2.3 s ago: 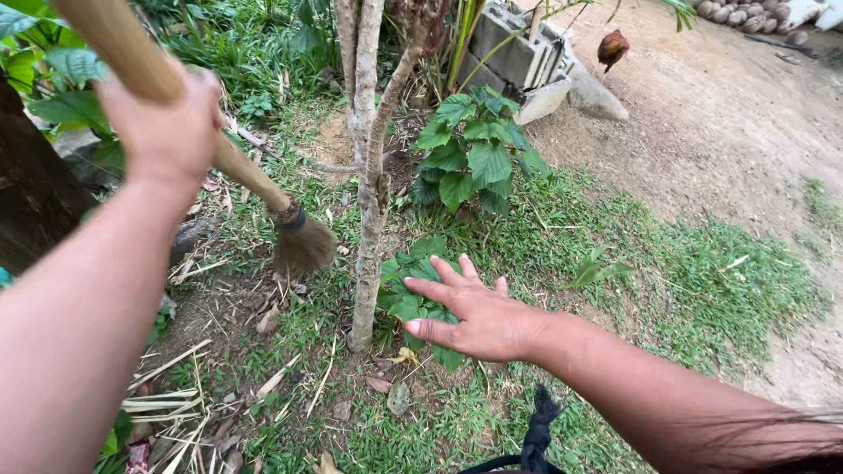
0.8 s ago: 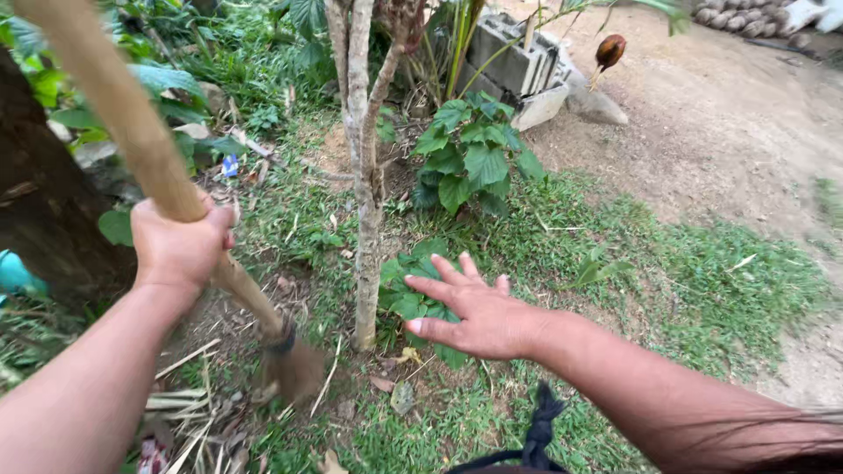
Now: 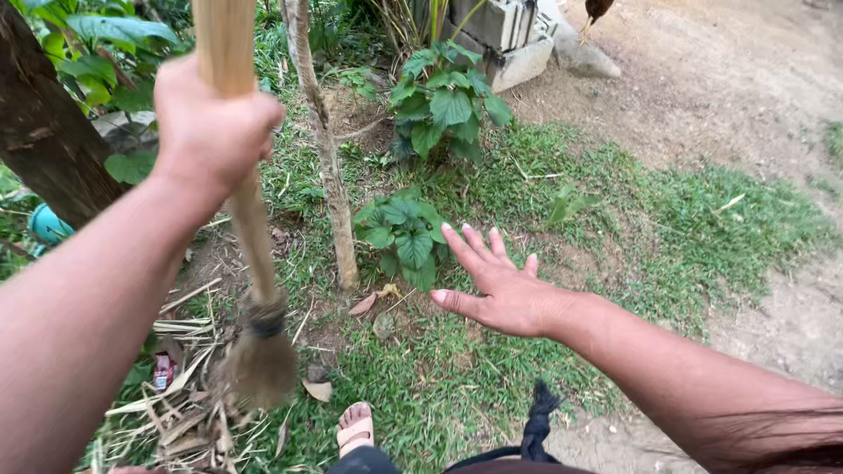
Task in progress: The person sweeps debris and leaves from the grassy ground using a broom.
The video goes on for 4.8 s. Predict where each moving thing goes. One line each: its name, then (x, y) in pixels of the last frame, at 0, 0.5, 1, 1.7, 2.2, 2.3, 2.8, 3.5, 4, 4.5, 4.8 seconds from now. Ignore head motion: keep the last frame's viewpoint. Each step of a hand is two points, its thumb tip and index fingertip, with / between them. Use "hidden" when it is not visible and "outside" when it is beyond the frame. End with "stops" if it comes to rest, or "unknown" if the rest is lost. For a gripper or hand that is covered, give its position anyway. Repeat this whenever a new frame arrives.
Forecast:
stick broom with wooden handle: (244, 191) (340, 241) (125, 238) outside outside outside outside (13, 323) (3, 362) (108, 319) (156, 398)
pile of dry leaves and stalks: (191, 402) outside outside outside outside outside outside outside outside stops
left hand: (267, 102)/(259, 102) (378, 219)/(361, 220) (162, 193)/(133, 203) outside outside outside outside (37, 256)/(10, 252) (38, 324)/(12, 333) (109, 212)/(64, 216) (200, 369)/(177, 377)
right hand: (433, 300)/(448, 225) (477, 360)/(486, 284) (334, 382)/(363, 294) (139, 457)/(190, 347) (165, 426)/(220, 327) (161, 429)/(216, 331) (167, 427)/(227, 327) (203, 448)/(252, 349) outside/(277, 379) outside/(370, 397) outside/(392, 404)

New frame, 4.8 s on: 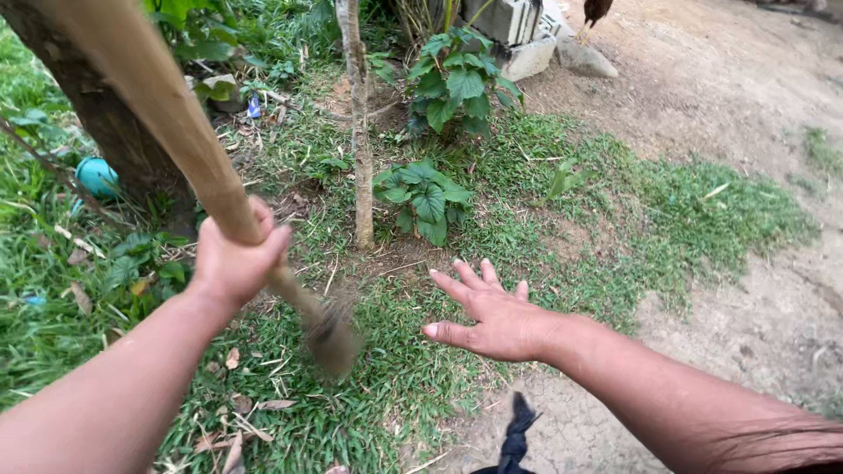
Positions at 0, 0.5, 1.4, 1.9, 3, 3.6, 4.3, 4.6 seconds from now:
stick broom with wooden handle: (257, 250) (254, 131) (439, 276) (328, 302) (287, 363) outside outside outside
pile of dry leaves and stalks: (230, 435) (230, 435) (124, 428) (49, 423) outside outside outside outside
left hand: (288, 233)/(272, 236) (268, 72)/(247, 71) (456, 309)/(457, 288) (352, 325)/(369, 301) (289, 387)/(301, 365) outside outside outside
right hand: (427, 334)/(435, 272) (430, 330)/(442, 270) (485, 117)/(514, 131) (330, 195)/(360, 217) (437, 146)/(439, 180) (505, 370)/(528, 391) outside outside

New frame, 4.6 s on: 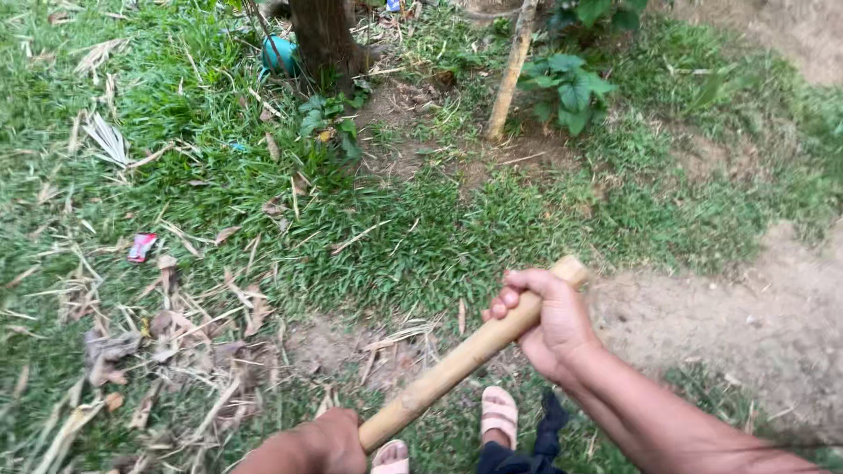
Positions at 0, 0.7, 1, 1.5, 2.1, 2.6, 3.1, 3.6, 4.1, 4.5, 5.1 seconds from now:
stick broom with wooden handle: (379, 428) (762, 329) (636, 400) (587, 331) (376, 326) (201, 460) (373, 195) (367, 232) (305, 62) (209, 133) (148, 69)
pile of dry leaves and stalks: (165, 342) (165, 342) (165, 342) (165, 342) (70, 384) (15, 366) (15, 366) (15, 366) hidden hidden hidden
left hand: (360, 441)/(356, 428) (678, 329)/(695, 313) (581, 404)/(594, 388) (542, 343)/(555, 325) (380, 350)/(394, 324) (215, 473)/(221, 460) (381, 224)/(395, 205) (360, 275)/(366, 270) (332, 116)/(341, 105) (225, 176)/(239, 176) (193, 121)/(215, 111)

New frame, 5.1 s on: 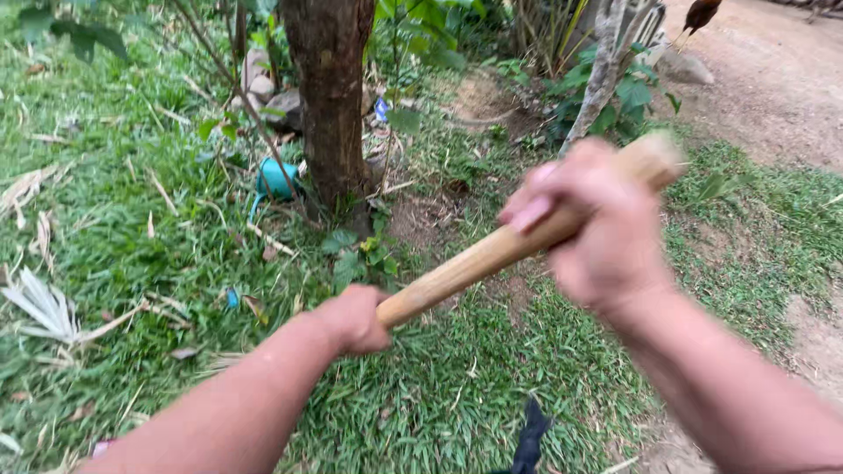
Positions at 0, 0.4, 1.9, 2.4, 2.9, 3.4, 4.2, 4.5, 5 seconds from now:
stick broom with wooden handle: (395, 311) (558, 253) outside (532, 321) (346, 297) (270, 187) (247, 262) (283, 160) (279, 261)
left hand: (388, 335)/(399, 309) (531, 283)/(534, 266) outside (513, 331)/(516, 305) (343, 336)/(356, 318) (308, 210)/(324, 191) (258, 289)/(275, 275) (283, 202)/(292, 195) (273, 297)/(288, 282)
right hand: (556, 168)/(575, 186) (721, 154)/(751, 179) (592, 467)/(591, 470) (644, 276)/(652, 296) (374, 220)/(381, 236) (240, 145)/(259, 157) (241, 204)/(253, 213) (314, 34)/(312, 61) (301, 192)/(300, 201)

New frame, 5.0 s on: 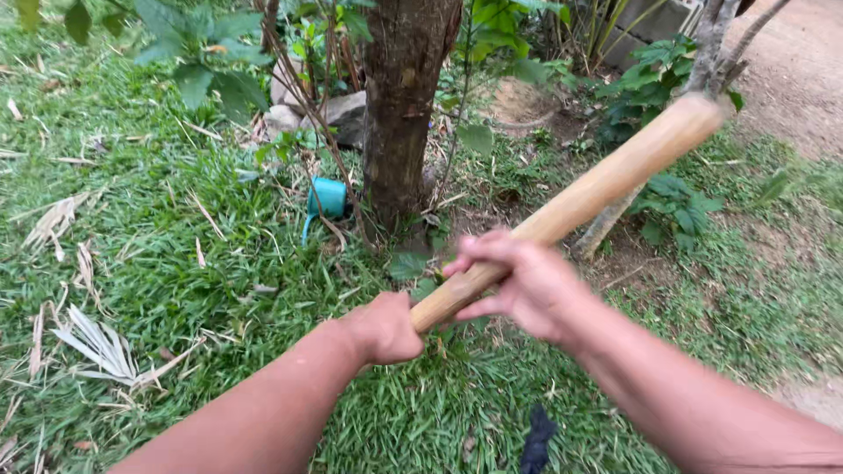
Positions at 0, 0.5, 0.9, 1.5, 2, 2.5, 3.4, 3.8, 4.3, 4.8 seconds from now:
stick broom with wooden handle: (427, 313) (504, 264) (507, 251) (459, 353) outside outside outside outside outside outside
left hand: (412, 349)/(414, 326) (498, 287)/(512, 268) (486, 286)/(484, 263) (452, 376)/(454, 337) outside outside/(399, 448) outside outside outside outside
right hand: (471, 242)/(468, 252) (553, 222)/(567, 228) (601, 143)/(593, 174) (541, 266)/(539, 290) outside outside outside outside outside outside

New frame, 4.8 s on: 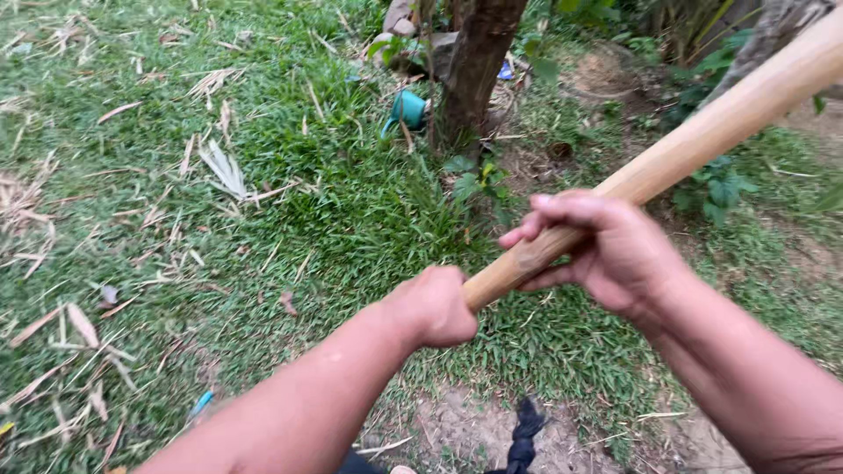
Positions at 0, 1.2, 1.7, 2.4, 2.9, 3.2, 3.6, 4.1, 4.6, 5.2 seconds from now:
stick broom with wooden handle: (479, 290) outside outside outside outside (561, 446) outside outside outside (325, 345)
left hand: (462, 324)/(454, 305) outside outside outside/(627, 472) outside (539, 442)/(549, 419) outside outside outside/(337, 463) (326, 379)/(337, 351)
right hand: (544, 200)/(536, 225) outside outside (841, 466)/outside outside (657, 467)/(659, 471) outside outside (348, 409)/(351, 443) (352, 250)/(353, 271)

